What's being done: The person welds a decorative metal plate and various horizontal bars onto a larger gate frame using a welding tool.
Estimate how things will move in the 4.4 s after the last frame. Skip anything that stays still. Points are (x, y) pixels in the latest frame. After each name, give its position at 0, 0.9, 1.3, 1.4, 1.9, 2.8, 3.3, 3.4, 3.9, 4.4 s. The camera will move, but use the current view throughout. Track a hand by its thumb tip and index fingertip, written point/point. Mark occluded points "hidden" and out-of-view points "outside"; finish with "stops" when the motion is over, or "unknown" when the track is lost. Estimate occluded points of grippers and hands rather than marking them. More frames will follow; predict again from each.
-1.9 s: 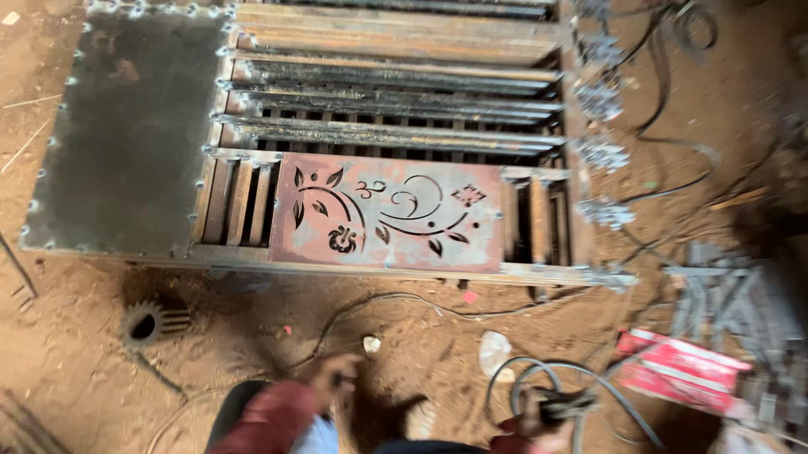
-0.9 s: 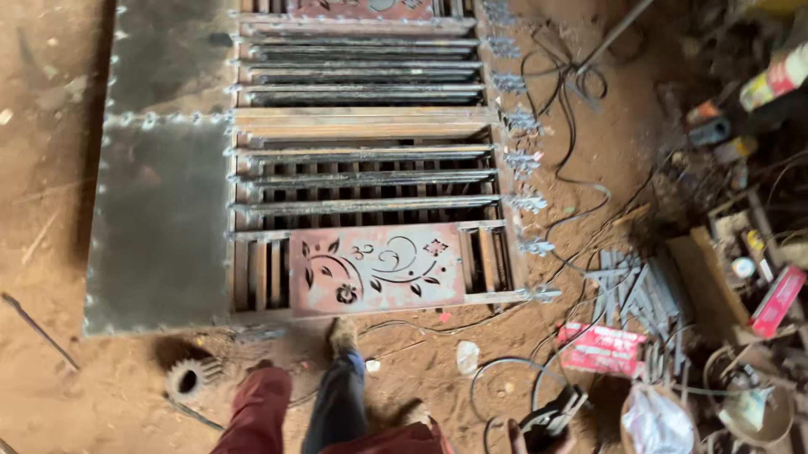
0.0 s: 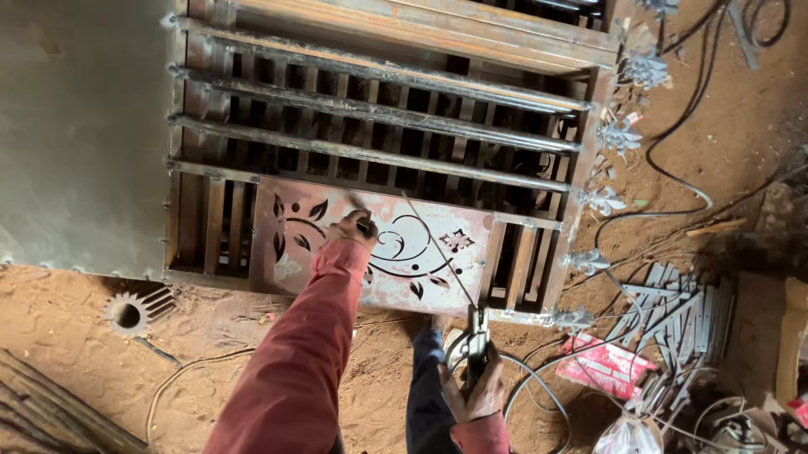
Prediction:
welding electrode holder with rod: (475, 353) (451, 328) (454, 325) (455, 329) (455, 323) (449, 317) (447, 318) (456, 318) (560, 360) (574, 357)
small metal hand tool: (361, 218) (373, 225) (371, 234) (369, 236) (372, 229) (376, 231) (376, 230) (370, 228) stops
left hand: (374, 220)/(369, 212) (385, 238)/(372, 222) (384, 254)/(365, 227) (379, 245)/(359, 218) (385, 246)/(368, 229) (388, 243)/(376, 230) (387, 241)/(373, 227) (386, 236)/(372, 221) (378, 228)/(367, 213) (376, 228)/(367, 218)
right hand: (446, 366)/(491, 340) (426, 350)/(473, 319) (431, 350)/(472, 317) (432, 350)/(473, 319) (433, 349)/(471, 325) (427, 340)/(466, 312) (427, 343)/(467, 312) (433, 346)/(478, 318) (525, 366)/(567, 364) (538, 362)/(582, 362)

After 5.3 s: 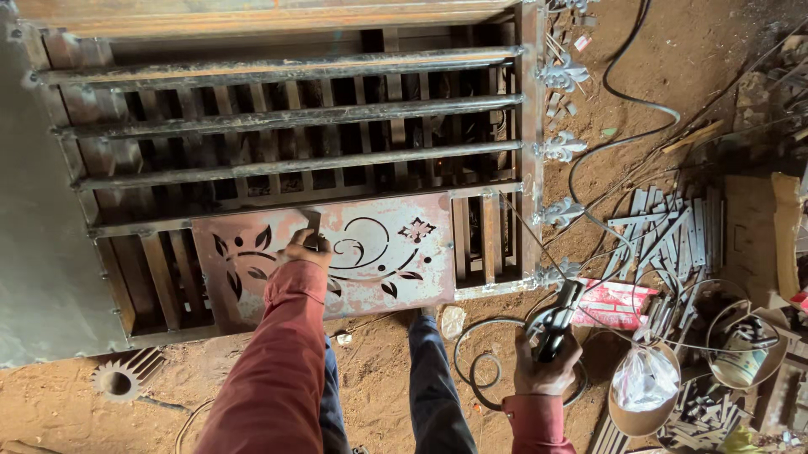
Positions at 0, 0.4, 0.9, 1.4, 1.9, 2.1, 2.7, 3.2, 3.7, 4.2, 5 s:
welding electrode holder with rod: (555, 323) (544, 319) (533, 320) (552, 326) (490, 333) (432, 323) (415, 317) (413, 317) (414, 317) (415, 318) (423, 319)
left hand: (328, 235)/(315, 226) (328, 237)/(314, 227) (328, 237)/(315, 228) (330, 237)/(320, 227) (330, 235)/(318, 226) (332, 241)/(319, 229) (346, 258)/(326, 238) (341, 250)/(325, 238) stops
right hand: (522, 330)/(562, 329) (511, 328)/(553, 324) (505, 330)/(542, 325) (519, 334)/(559, 329) (460, 352)/(493, 332) (411, 352)/(447, 319) (398, 343)/(433, 308) (396, 345)/(430, 308) (399, 342)/(432, 309) (398, 345)/(430, 313) (402, 349)/(442, 319)

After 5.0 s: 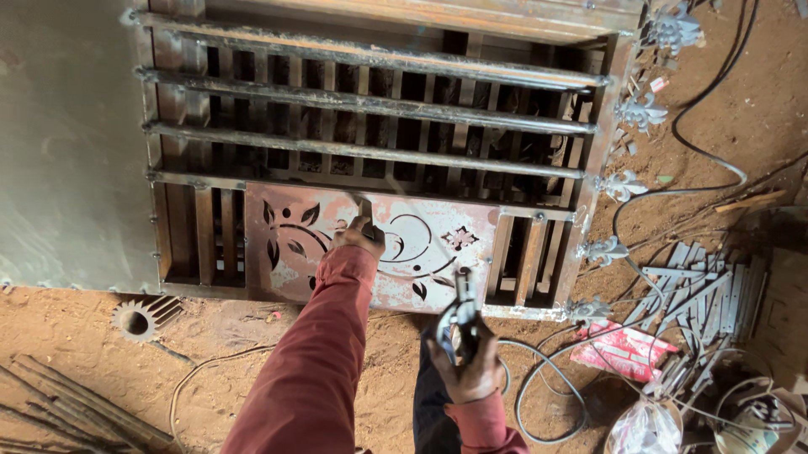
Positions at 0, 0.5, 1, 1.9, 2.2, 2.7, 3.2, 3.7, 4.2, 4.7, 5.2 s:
welding electrode holder with rod: (461, 319) (597, 361) (594, 350) (595, 360) (609, 363) (469, 324) (463, 316) (460, 314) (465, 315) (461, 313) (458, 313)
left hand: (380, 238)/(363, 223) (375, 220)/(365, 210) (366, 224)/(353, 214) (373, 229)/(363, 217) (379, 226)/(366, 214) (376, 237)/(364, 221) (386, 249)/(369, 224) (386, 250)/(371, 226) (381, 233)/(373, 229) (387, 243)/(368, 222) (386, 246)/(370, 224)
right hand: (434, 344)/(482, 323) (554, 367)/(607, 365) (548, 357)/(601, 354) (558, 361)/(608, 365) (569, 362)/(614, 369) (442, 353)/(485, 322) (441, 345)/(481, 313) (436, 344)/(477, 310) (440, 344)/(481, 311) (437, 343)/(479, 310) (432, 341)/(477, 307)

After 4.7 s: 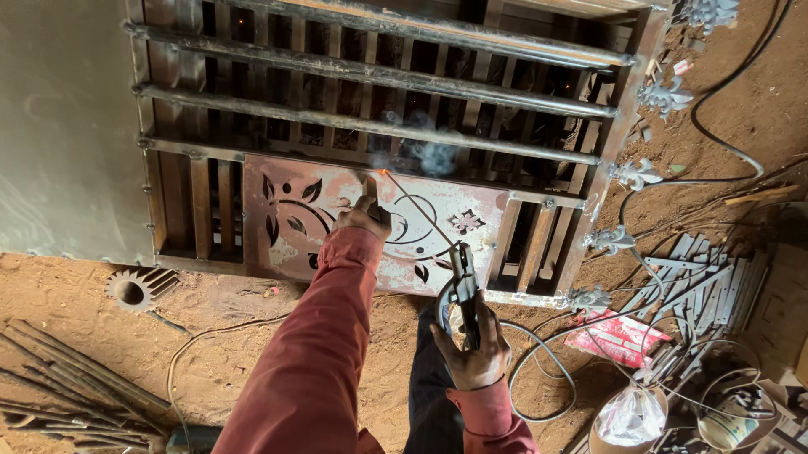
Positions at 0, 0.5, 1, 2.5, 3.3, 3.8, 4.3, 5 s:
welding electrode holder with rod: (462, 294) (459, 294) (461, 295) (456, 295) (538, 333) (551, 346) (512, 333) (468, 305)
small metal hand tool: (371, 195) (372, 195) (373, 204) hidden (356, 180) (364, 167) (388, 172) (384, 185)
left hand: (387, 219)/(368, 197) (387, 222)/(370, 199) (383, 208)/(369, 199) (388, 208)/(368, 197) (362, 189)/(353, 180) (370, 171)/(365, 164) (397, 173)/(393, 165) (390, 194)/(379, 184)
right hand: (436, 324)/(481, 291) (432, 321)/(479, 289) (433, 324)/(479, 290) (430, 324)/(473, 294) (497, 346)/(550, 331) (493, 377)/(522, 357) (474, 354)/(524, 335) (437, 329)/(485, 305)

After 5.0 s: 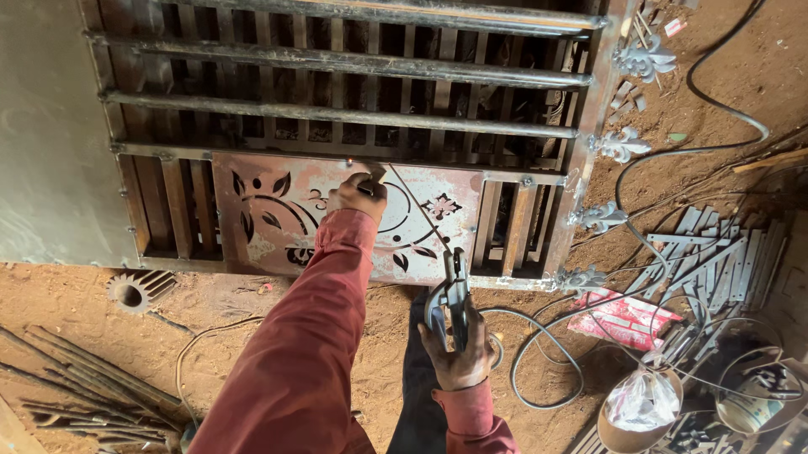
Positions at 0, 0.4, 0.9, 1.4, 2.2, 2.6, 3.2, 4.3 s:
welding electrode holder with rod: (453, 300) (454, 300) (456, 302) (457, 300) (450, 298) (453, 300) (497, 321) (507, 323)
small metal hand tool: (372, 180) (374, 183) (374, 184) (375, 185) (373, 184) (377, 186) (365, 176) (405, 178)
left hand: (380, 190)/(368, 180) (383, 191)/(371, 179) (379, 189)/(369, 179) (384, 189)/(372, 179) (381, 186)/(372, 178) (385, 191)/(373, 183) (367, 182)/(360, 177) (416, 192)/(405, 174)
right hand: (423, 326)/(469, 299) (423, 324)/(468, 297) (425, 325)/(467, 299) (424, 322)/(470, 299) (422, 324)/(465, 298) (423, 325)/(466, 298) (458, 331)/(507, 319) (467, 344)/(513, 327)

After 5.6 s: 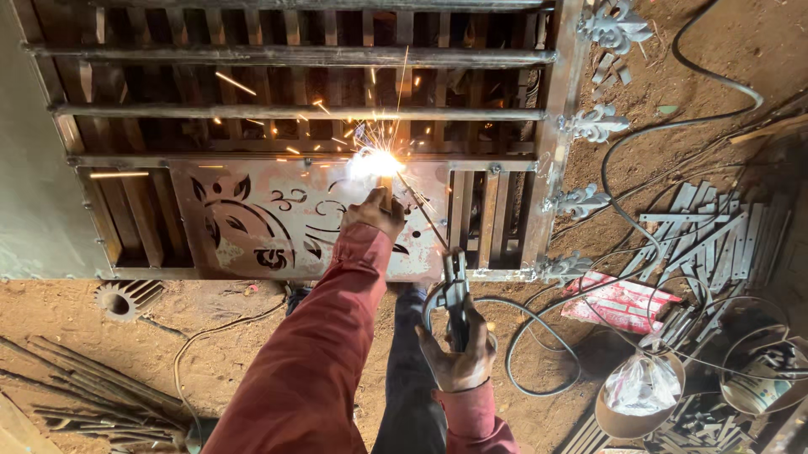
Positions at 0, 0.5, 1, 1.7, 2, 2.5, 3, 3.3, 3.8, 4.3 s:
welding electrode holder with rod: (454, 300) (464, 307) (455, 300) (453, 302) (490, 315) (506, 324) (498, 324) (472, 310) (465, 299) (466, 301)
small metal hand tool: (385, 194) (386, 192) (388, 188) (387, 192) (388, 185) (381, 165) (399, 164) (400, 174) stops
left hand: (399, 202)/(386, 191) (399, 203)/(388, 197) (399, 200)/(388, 188) (399, 202)/(390, 194) (396, 197)/(392, 187) (393, 176)/(387, 159) (412, 177)/(401, 162) (414, 191)/(403, 173) stops
right hand: (419, 328)/(469, 295) (426, 326)/(474, 305) (419, 326)/(470, 297) (418, 325)/(464, 302) (450, 325)/(499, 313) (460, 337)/(511, 329) (452, 338)/(498, 325) (432, 331)/(481, 317) (428, 320)/(479, 302) (430, 322)/(477, 305)

